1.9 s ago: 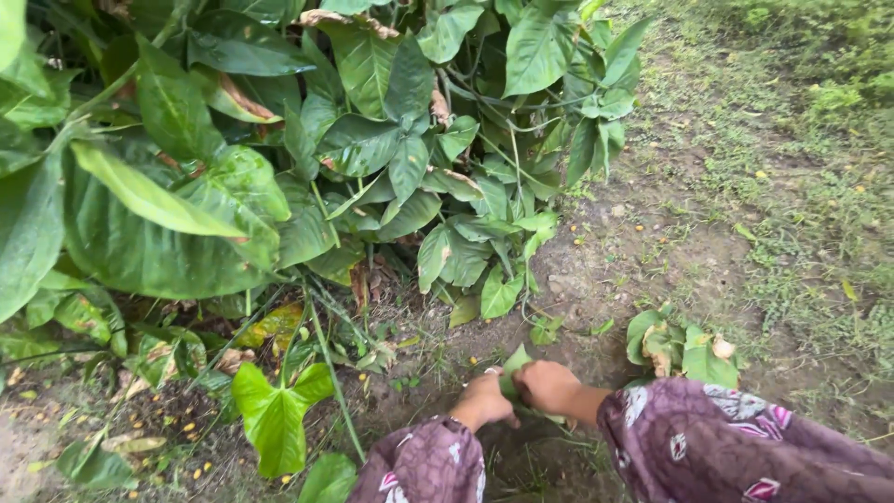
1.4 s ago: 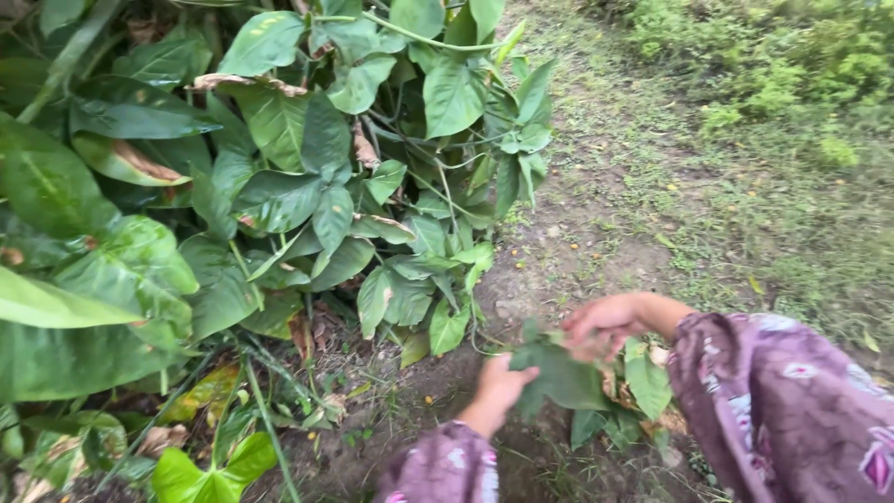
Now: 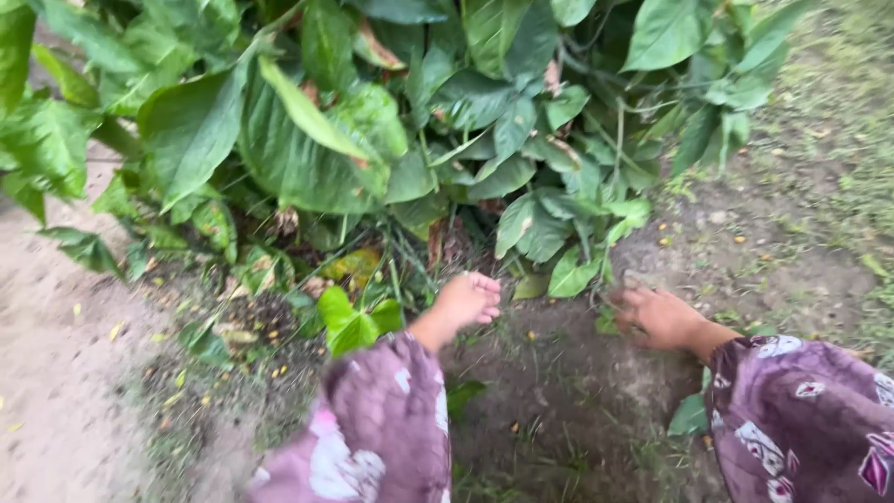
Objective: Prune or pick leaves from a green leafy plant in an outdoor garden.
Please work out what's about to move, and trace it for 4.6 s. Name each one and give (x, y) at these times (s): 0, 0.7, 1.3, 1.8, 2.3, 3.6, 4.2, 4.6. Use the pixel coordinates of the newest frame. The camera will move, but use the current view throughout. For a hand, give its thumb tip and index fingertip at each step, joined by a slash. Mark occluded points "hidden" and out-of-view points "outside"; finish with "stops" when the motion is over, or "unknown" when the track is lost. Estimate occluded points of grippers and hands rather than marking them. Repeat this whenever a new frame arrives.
bright lime arrowhead leaf: (355, 324) (351, 351) (412, 341) (396, 359) (457, 354) (495, 307) (474, 291) (467, 290)
lobed green leaf on a long stalk: (395, 418) (413, 435) (501, 375) (534, 339) (570, 328) (543, 365) (503, 369) hidden
left hand: (493, 289)/(496, 287) (352, 316)/(331, 303) (401, 319)/(398, 320) (394, 356)/(383, 352) (473, 359)/(458, 345) (433, 276)/(427, 286) (390, 264)/(385, 271) (391, 265)/(387, 268)
right hand: (626, 338)/(614, 322) (442, 428)/(432, 404) (523, 335)/(505, 337) (534, 295)/(543, 290) (579, 286)/(582, 282) (468, 297)/(473, 290) (435, 298)/(438, 294) (416, 303)/(434, 296)

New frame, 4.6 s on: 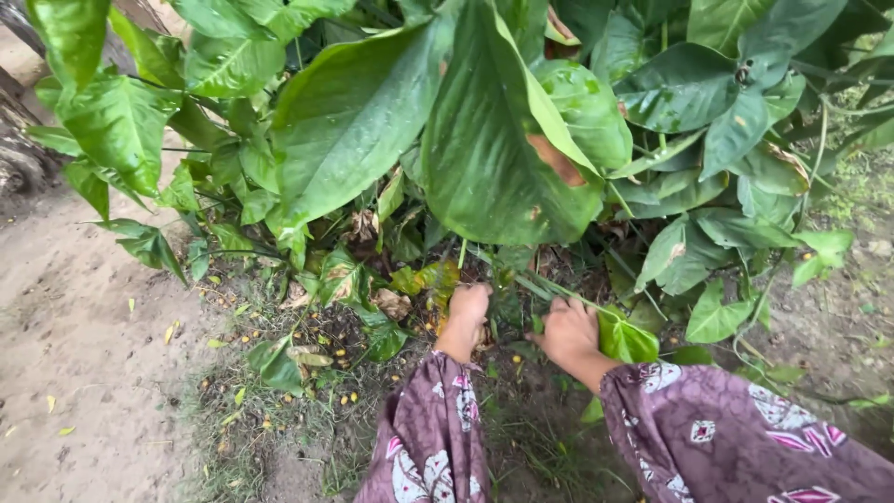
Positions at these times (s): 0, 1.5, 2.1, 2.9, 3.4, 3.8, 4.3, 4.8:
bright lime arrowhead leaf: (624, 340) (713, 361) (713, 361) (713, 361) (713, 361) (713, 361) (645, 320) (662, 303)
lobed green leaf on a long stalk: hidden (698, 468) (698, 468) (698, 468) (698, 468) (698, 468) (671, 429) hidden
withered tan and pale green leaf: hidden (614, 357) (818, 337) outside hidden hidden hidden hidden
small yellowish green leaf: hidden hidden hidden hidden hidden hidden (540, 307) (558, 310)
left hand: (489, 289)/(480, 291) (552, 297)/(543, 300) (737, 304)/(743, 299) outside (800, 365)/(808, 345) (500, 277)/(519, 269) (513, 315)/(517, 306) (538, 306)/(537, 314)
right hand: (528, 340)/(547, 333) (621, 329)/(596, 315) (844, 314)/(800, 309) outside (824, 335)/(806, 330) (609, 307)/(590, 288) (589, 325)/(587, 324) (585, 284)/(580, 285)

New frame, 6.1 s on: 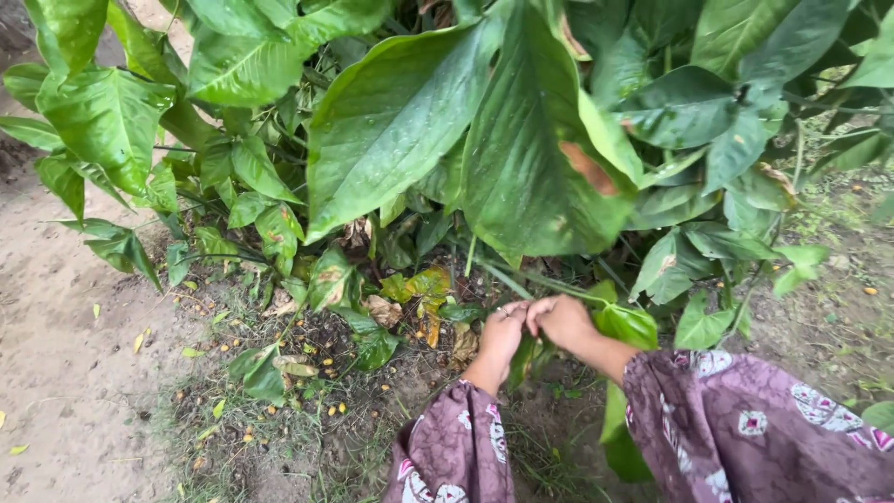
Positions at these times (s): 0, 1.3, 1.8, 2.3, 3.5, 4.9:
bright lime arrowhead leaf: (624, 324) (668, 388) stops
small yellowish green leaf: (528, 355) outside hidden hidden hidden hidden
left hand: (519, 303)/(533, 311) outside outside/(870, 405) (788, 333)/(748, 310) unknown
right hand: (534, 320)/(529, 332) outside outside (781, 350)/(768, 333) unknown

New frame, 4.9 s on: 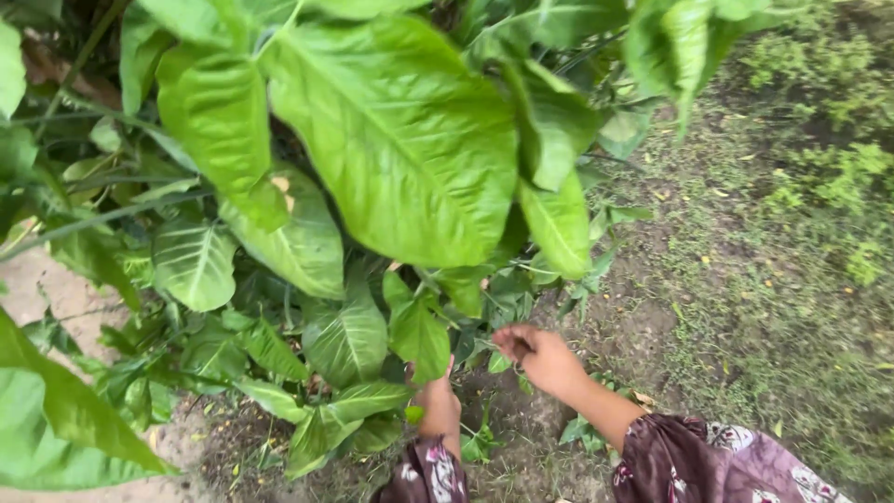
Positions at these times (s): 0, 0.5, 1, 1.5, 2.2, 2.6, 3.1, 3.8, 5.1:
dark green lobed leaf with a dry edge: hidden hidden (485, 353) (492, 384) (527, 418) (547, 386) hidden hidden (487, 378)
left hand: (449, 358)/(435, 332) (427, 350)/(422, 336) (434, 358)/(423, 345) (447, 359)/(454, 352) (509, 392)/(511, 393) (532, 360)/(540, 363) (519, 343)/(504, 337) (435, 344)/(417, 339) (454, 349)/(447, 346)
right hand: (514, 345)/(500, 335) (479, 320)/(480, 310) (483, 304)/(470, 300) (484, 345)/(467, 343) (538, 359)/(535, 359) (562, 333)/(551, 328) (533, 346)/(518, 339) (456, 338)/(452, 328) (488, 347)/(487, 337)

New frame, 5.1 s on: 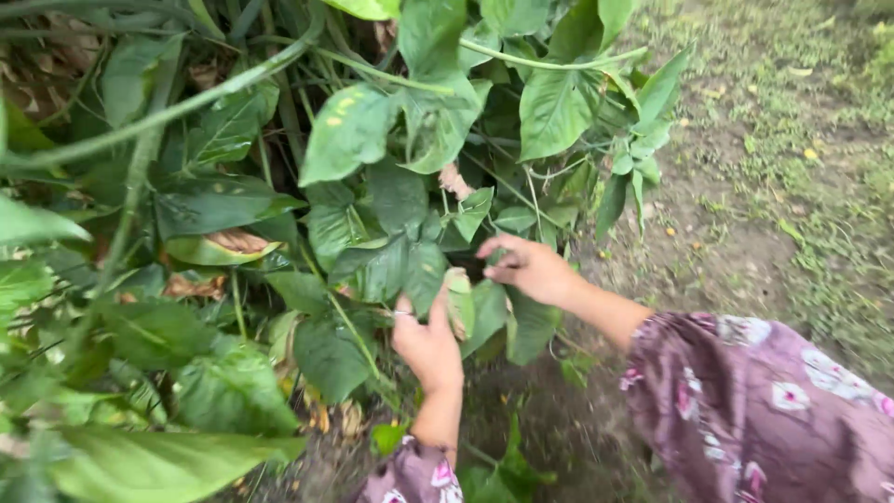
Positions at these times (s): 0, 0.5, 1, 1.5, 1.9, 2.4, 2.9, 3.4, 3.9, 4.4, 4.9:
dark green lobed leaf with a dry edge: (489, 313) (596, 302) (605, 323) (741, 365) (765, 384) stops
crumpled dry brown leaf: (454, 182) (454, 182) (454, 182) (454, 182) (454, 182) (454, 182) (462, 149) (464, 148) (642, 230) (769, 273) (828, 338)
left hand: (432, 293)/(422, 292) (530, 270)/(517, 260) (557, 260)/(574, 257) (698, 364)/(703, 345) (708, 360)/(696, 353) (498, 205)/(500, 176) (472, 191)/(470, 195) (468, 209)/(471, 203) (487, 209)/(486, 205) (667, 276)/(658, 267) (803, 379)/(778, 370)
right hand: (487, 276)/(482, 262) (587, 240)/(590, 237) (570, 264)/(574, 258) (712, 315)/(695, 299) (747, 314)/(761, 302) (582, 259)/(579, 240) (480, 130)/(477, 114) (471, 149)/(473, 144) (629, 180)/(617, 178) (759, 207)/(730, 206) (861, 311)/(876, 315)

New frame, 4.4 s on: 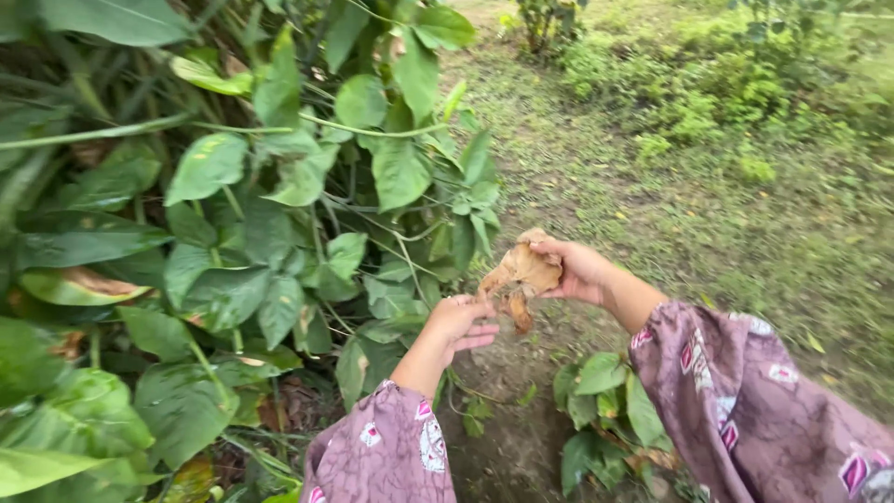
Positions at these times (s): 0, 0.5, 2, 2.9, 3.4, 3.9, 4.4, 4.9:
crumpled dry brown leaf: (521, 277) (624, 336) hidden hidden hidden hidden hidden hidden
broad green leaf with a blemished side lobe: hidden hidden hidden (375, 360) (365, 326) (369, 318) (412, 321) (507, 313)
left hand: (492, 309)/(491, 306) (620, 375)/(609, 375) (294, 304)/(248, 305) (346, 342)/(340, 338) (298, 287)/(312, 290) (284, 265)/(291, 265) (281, 272)/(304, 264) (466, 315)/(468, 311)
right hand: (536, 243)/(522, 247) (651, 315)/(664, 317) (332, 293)/(321, 292) (315, 288)/(314, 280) (323, 281)/(324, 277) (316, 285)/(316, 276) (380, 283)/(358, 270) (507, 275)/(497, 260)

